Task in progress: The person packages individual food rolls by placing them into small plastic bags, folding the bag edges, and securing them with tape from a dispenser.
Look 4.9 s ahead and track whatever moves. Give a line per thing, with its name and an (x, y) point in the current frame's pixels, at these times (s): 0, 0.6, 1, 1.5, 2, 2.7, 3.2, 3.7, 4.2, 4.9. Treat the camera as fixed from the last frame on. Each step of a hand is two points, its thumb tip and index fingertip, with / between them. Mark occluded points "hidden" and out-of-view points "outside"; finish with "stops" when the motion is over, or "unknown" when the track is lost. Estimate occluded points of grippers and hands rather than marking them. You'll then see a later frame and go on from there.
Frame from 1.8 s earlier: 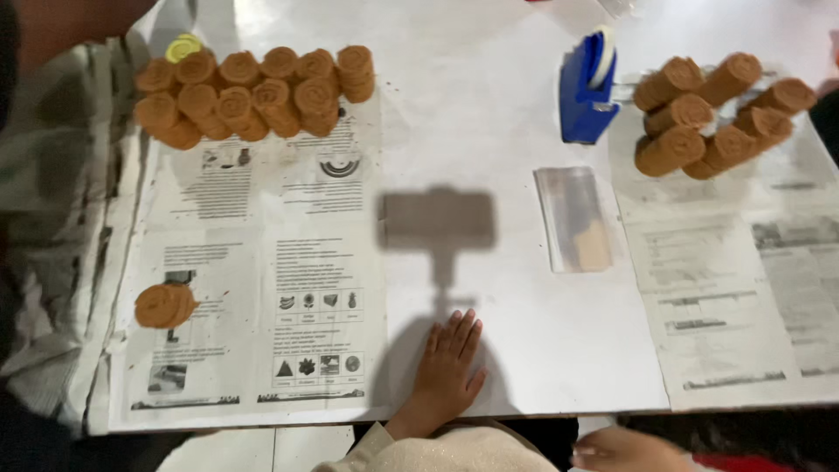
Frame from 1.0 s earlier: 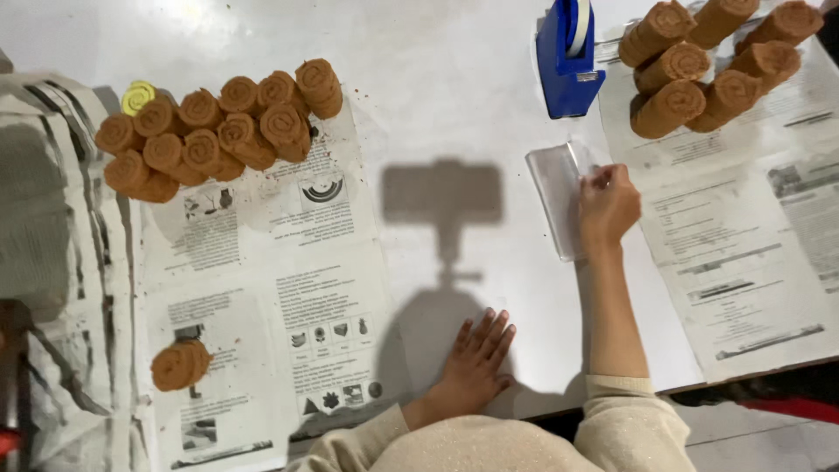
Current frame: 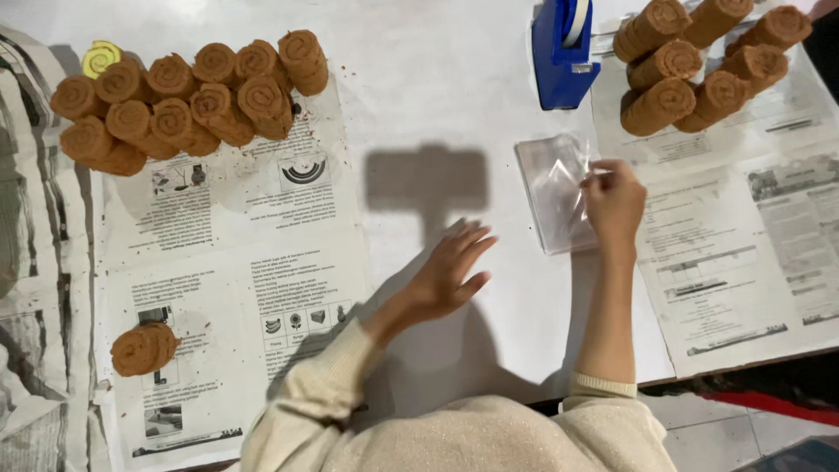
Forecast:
blue tape dispenser: (562, 51) (557, 48) (482, 81) (474, 101) stops
brown roll cake slice: (260, 98) (260, 98) (260, 98) (260, 98) (260, 98) (260, 98) (253, 96) (353, 157) (430, 255) (431, 257)
clear plastic bag: (568, 184) (541, 232) (540, 236) (540, 241) (413, 280) hidden hidden hidden hidden hidden
left hand: (488, 279)/(494, 240) (536, 260)/(551, 235) (535, 252)/(532, 249) (543, 246)/(550, 235) (429, 306)/(437, 293) (418, 295)/(415, 289) (405, 299)/(412, 284) (421, 297)/(419, 292) (422, 303)/(424, 294) (416, 306)/(419, 305)
right hand: (594, 179)/(591, 167) (538, 82)/(581, 60) (474, 121)/(514, 96) (558, 172)/(571, 157) (525, 229)/(536, 203) (309, 135)/(301, 103) (248, 117)/(263, 70) (345, 178)/(357, 138) (427, 283)/(430, 231) (260, 142)/(284, 98)

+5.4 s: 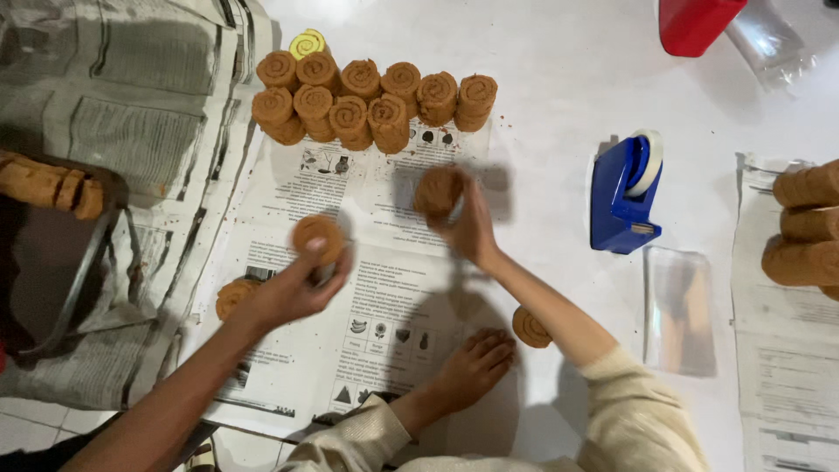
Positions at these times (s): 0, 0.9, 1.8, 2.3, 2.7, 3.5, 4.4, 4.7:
brown roll cake slice: (532, 326) (532, 326) (532, 326) (536, 320) (536, 320) (529, 316) (561, 318) (568, 322)
stack of brown roll cake slices: (438, 193) (446, 271) stops
brown roll cake slice: (439, 187) (447, 266) stops
clear plastic bag: hidden (530, 347) (534, 337) (533, 333) (535, 327) (529, 311) (564, 319) (571, 322)
left hand: (313, 247)/(342, 247) (509, 366)/(513, 358) (524, 325)/(520, 322) (525, 325)/(522, 309) (527, 353)/(540, 335) (522, 352)/(541, 330) (547, 328)/(550, 328) (553, 327)/(565, 329)
right hand: (427, 215)/(451, 174) (533, 353)/(555, 313) (551, 332)/(557, 334) (534, 350)/(534, 337) (552, 293)/(560, 280) (544, 329)/(541, 324) (645, 207)/(645, 209) (627, 201)/(630, 207)

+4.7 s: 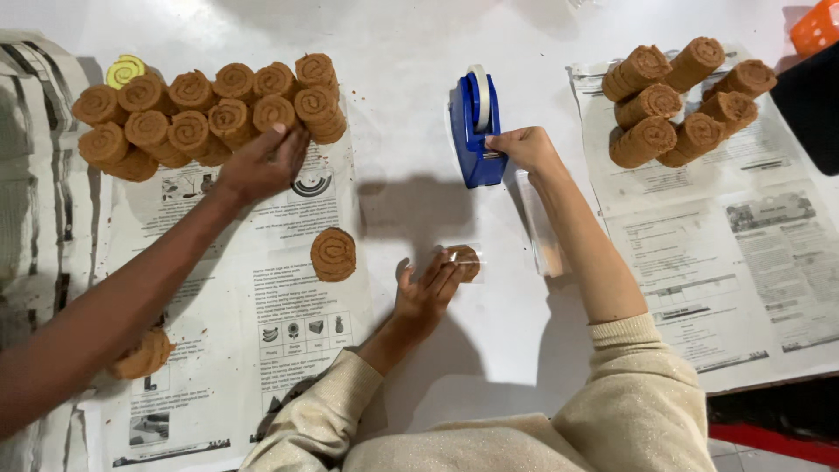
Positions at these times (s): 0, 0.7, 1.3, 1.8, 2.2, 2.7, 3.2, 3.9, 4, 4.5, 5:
brown roll cake slice: (461, 264) (461, 263) (464, 265) (461, 262) (459, 261) (459, 261) (457, 259) (458, 236) stops
clear plastic bag: (463, 262) (462, 261) (465, 263) (461, 260) (457, 262) (457, 264) (454, 262) (459, 240) stops
left hand: (450, 273)/(460, 270) (448, 275)/(458, 274) (450, 275)/(459, 275) (457, 276)/(459, 274) (456, 275)/(457, 273) (452, 285)/(461, 281) (456, 284)/(458, 283) (463, 249)/(460, 246) (463, 246)/(462, 240) (444, 258)/(447, 247) (434, 266)/(434, 255)
right hand: (485, 140)/(491, 144) (490, 159)/(500, 153) (497, 187)/(510, 173) (466, 269)/(467, 264) (465, 272)/(466, 270) (462, 273)/(466, 273) (464, 265)/(475, 256) (507, 213)/(513, 201) (517, 188)/(522, 175) (489, 139)/(493, 144) (493, 136)/(498, 137)

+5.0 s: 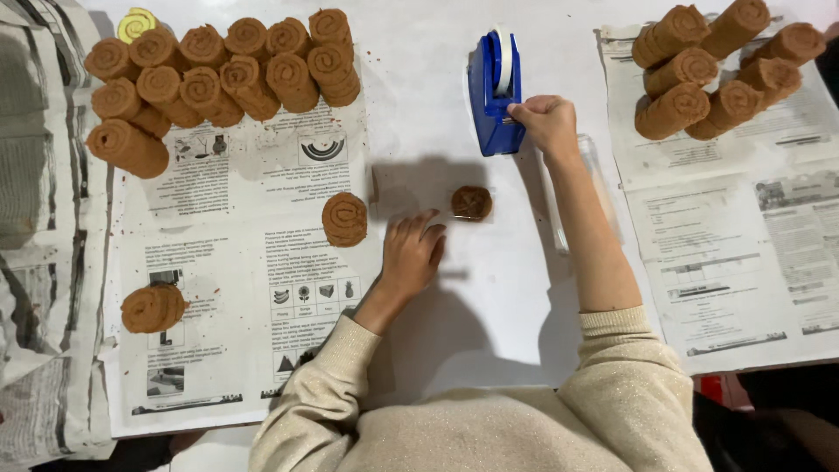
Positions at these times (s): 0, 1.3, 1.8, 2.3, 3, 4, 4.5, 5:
brown roll cake slice: (345, 214) (345, 214) (345, 214) (335, 221) (431, 277) (438, 290) (436, 286) (437, 280)
clear plastic bag: hidden (453, 257) (420, 298) (418, 295) (428, 300) (439, 320) (433, 296) (441, 292)
left hand: (444, 238)/(444, 227) (468, 310)/(468, 291) (435, 328)/(436, 306) (430, 327)/(433, 306) (428, 327)/(433, 309) (442, 348)/(433, 321) (428, 289)/(424, 281) (439, 309)/(442, 291)
right hand: (510, 106)/(515, 107) (459, 291)/(459, 267) (366, 241)/(334, 213) (345, 245)/(324, 208) (436, 300)/(424, 263) (450, 325)/(451, 319) (441, 316)/(434, 298) (454, 301)/(445, 286)

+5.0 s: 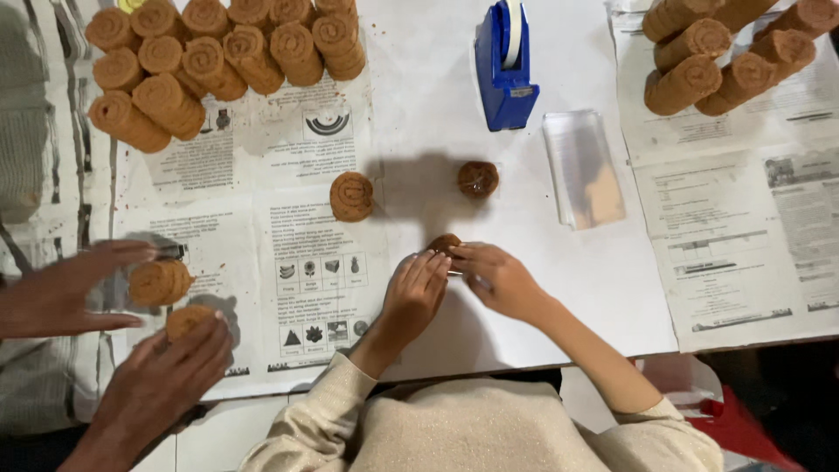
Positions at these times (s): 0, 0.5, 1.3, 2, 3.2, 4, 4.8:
brown roll cake slice: (446, 250) (447, 249) (445, 248) (473, 237) stops
clear plastic bag: (450, 262) (450, 256) (442, 242) (472, 236) stops
left hand: (448, 279)/(451, 261) (446, 272)/(449, 258) (434, 260)/(438, 250) (463, 255)/(469, 245) (463, 255)/(469, 247) (466, 253)/(468, 249) (459, 264)/(476, 255)
right hand: (463, 270)/(454, 256) (461, 220)/(465, 205) (457, 258)/(456, 253) (550, 110)/(546, 100) (520, 90)/(523, 100) (495, 184)/(505, 193) (473, 240)/(474, 240)

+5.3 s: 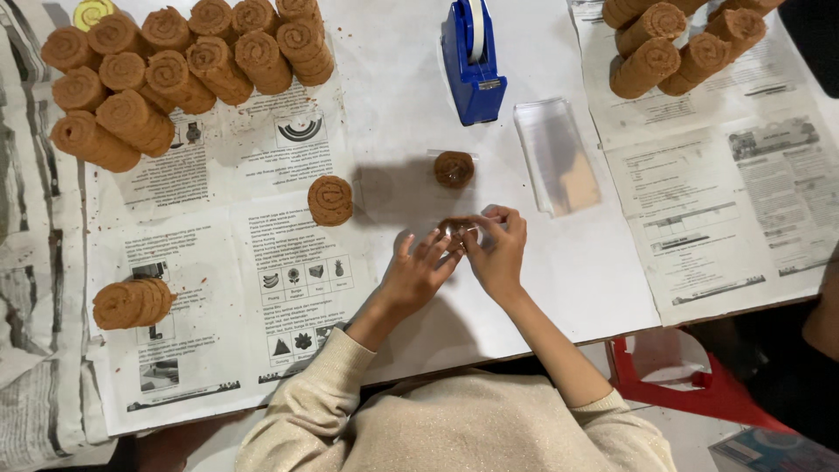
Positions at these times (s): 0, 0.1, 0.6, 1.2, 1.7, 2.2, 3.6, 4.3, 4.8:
brown roll cake slice: (456, 235) (455, 235) (457, 236) (470, 225) (453, 165) stops
brown roll cake slice: (330, 197) (330, 197) (330, 197) (330, 197) (330, 197) (330, 197) (330, 197) (339, 194) (439, 254)
clear plastic bag: (456, 236) (455, 236) (460, 232) (472, 225) (455, 167) stops
clear plastic bag: hidden hidden hidden hidden hidden (569, 165) (413, 273) (415, 274) (425, 272)
left hand: (441, 267)/(458, 258) (440, 267)/(458, 258) (441, 266)/(459, 256) (442, 264)/(453, 249) (438, 260)/(444, 237) (437, 259)/(444, 242) (440, 305)/(439, 288) stops
right hand: (467, 234)/(469, 221) (467, 232)/(473, 213) (457, 238)/(467, 219) (472, 230)/(474, 211) (521, 156)/(539, 140) (585, 156)/(588, 156) (362, 223)/(346, 186) (347, 222)/(332, 180) (444, 275)/(433, 238)

